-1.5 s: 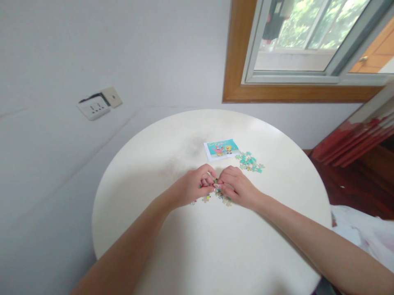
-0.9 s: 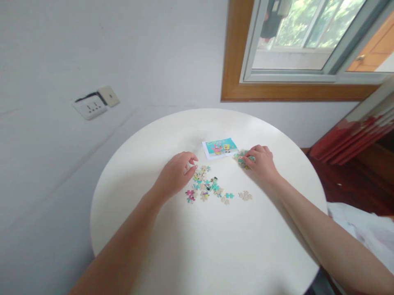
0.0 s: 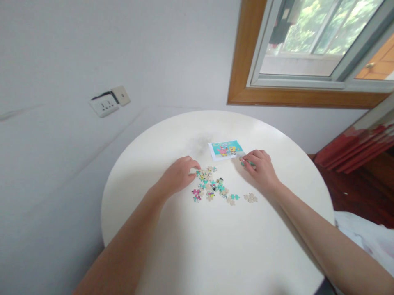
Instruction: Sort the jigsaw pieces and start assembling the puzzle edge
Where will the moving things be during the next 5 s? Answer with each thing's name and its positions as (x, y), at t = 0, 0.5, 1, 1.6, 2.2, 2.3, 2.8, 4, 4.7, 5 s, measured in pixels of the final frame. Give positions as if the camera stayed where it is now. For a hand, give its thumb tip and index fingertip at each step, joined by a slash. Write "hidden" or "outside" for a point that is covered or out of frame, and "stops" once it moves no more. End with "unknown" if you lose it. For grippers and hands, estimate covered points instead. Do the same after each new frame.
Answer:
teal jigsaw piece with beige back: (199, 174) (196, 173) (193, 172) (196, 173) (194, 172) (194, 172) (193, 170) (196, 174) (202, 174) (215, 164)
right hand: (244, 161)/(241, 161) (237, 169)/(233, 169) (237, 169)/(232, 170) (236, 171)/(232, 171) (222, 180)/(215, 175) (214, 182)/(208, 175) (211, 182)/(209, 182) (219, 181)/(208, 180) (207, 177)/(204, 176) (220, 166)/(219, 167)

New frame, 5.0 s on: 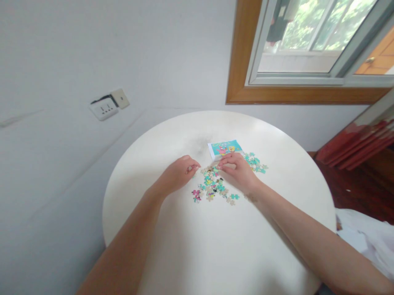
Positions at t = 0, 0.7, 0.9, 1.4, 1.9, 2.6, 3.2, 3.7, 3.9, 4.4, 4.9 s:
teal and black jigsaw piece: (214, 189) (214, 189) (214, 189) (214, 189) (214, 189) (214, 189) (214, 189) (215, 189) (216, 189) (235, 162) (246, 152)
teal jigsaw piece with beige back: (215, 164) (249, 152) hidden hidden hidden hidden hidden hidden hidden hidden hidden
right hand: (219, 166)/(218, 167) (251, 153)/(250, 155) (241, 157)/(238, 158) (215, 181)/(211, 175) (219, 175)/(217, 177) (227, 166)/(225, 169) (219, 192)/(214, 188) (217, 193)/(215, 188) (217, 194)/(215, 189) (238, 163)/(236, 164) (251, 155)/(247, 154)

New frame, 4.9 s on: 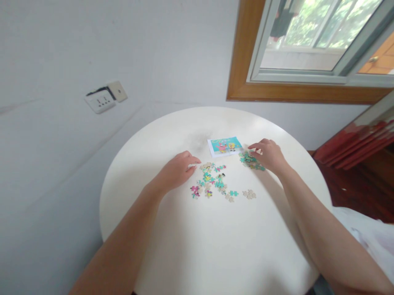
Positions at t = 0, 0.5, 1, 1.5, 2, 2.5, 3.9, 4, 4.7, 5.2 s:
black and cream jigsaw piece: (222, 176) (222, 174) (228, 166) (252, 154) (251, 156) (251, 156) hidden hidden hidden hidden
yellow patterned jigsaw piece: (208, 193) (208, 193) (208, 193) (208, 193) (208, 193) (208, 193) (209, 198) (209, 199) (209, 196) (224, 167)
right hand: (251, 153)/(247, 151) (226, 175)/(218, 175) (233, 168)/(228, 169) (255, 152)/(253, 154) (217, 181)/(210, 181) (213, 198)/(207, 191) (212, 199)/(212, 196) (213, 200)/(213, 197) (214, 196)/(214, 199) (230, 168)/(230, 172)

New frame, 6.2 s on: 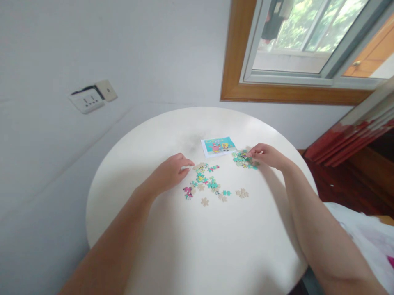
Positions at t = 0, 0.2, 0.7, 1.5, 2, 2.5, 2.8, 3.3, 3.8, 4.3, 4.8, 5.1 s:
left hand: (187, 168)/(193, 167) (187, 168)/(193, 167) (187, 168)/(193, 168) (179, 170)/(183, 169) (182, 175)/(187, 174) (184, 179)/(187, 178) (185, 178)/(187, 178) stops
right hand: (250, 156)/(250, 162) (250, 157)/(252, 161) (227, 179)/(223, 182) (221, 188)/(219, 190) (224, 187)/(221, 188) (230, 179)/(225, 180) (230, 175)/(225, 176) (225, 172)/(219, 174) (232, 176)/(225, 175) (229, 178)/(225, 180) (230, 178)/(226, 181) (236, 185)/(230, 188)

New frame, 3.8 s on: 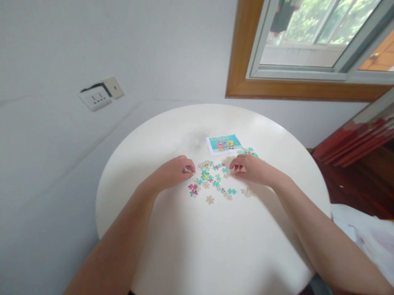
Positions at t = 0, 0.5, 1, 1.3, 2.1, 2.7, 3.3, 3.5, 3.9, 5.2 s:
elongated face-down beige jigsaw piece: (228, 196) (228, 196) (228, 196) (228, 196) (223, 197) (214, 214) stops
white, black and teal jigsaw piece: hidden hidden hidden hidden hidden hidden (221, 191) (221, 191) (220, 189) (226, 162)
right hand: (238, 174)/(231, 173) (235, 176)/(230, 178) (236, 176)/(231, 179) (242, 183)/(235, 186) (227, 190)/(223, 191) (225, 191)/(222, 188) (226, 194)/(219, 193) (225, 193)/(218, 192) (226, 189)/(218, 193) (227, 159)/(228, 160)

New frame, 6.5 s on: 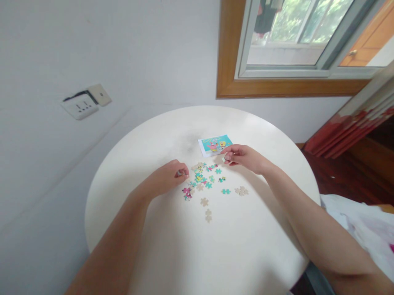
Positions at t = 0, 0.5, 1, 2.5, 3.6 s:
white, black and teal jigsaw piece: (224, 159) (232, 156) (235, 159) (241, 158) (241, 158)
left hand: (187, 176)/(186, 178) (187, 176)/(187, 178) (187, 176)/(186, 178) (180, 175)/(182, 175) (183, 165)/(192, 167)
right hand: (228, 159)/(222, 156) (232, 155)/(228, 154) (234, 156)/(232, 156) (247, 193)/(242, 187) (244, 184)/(241, 189)

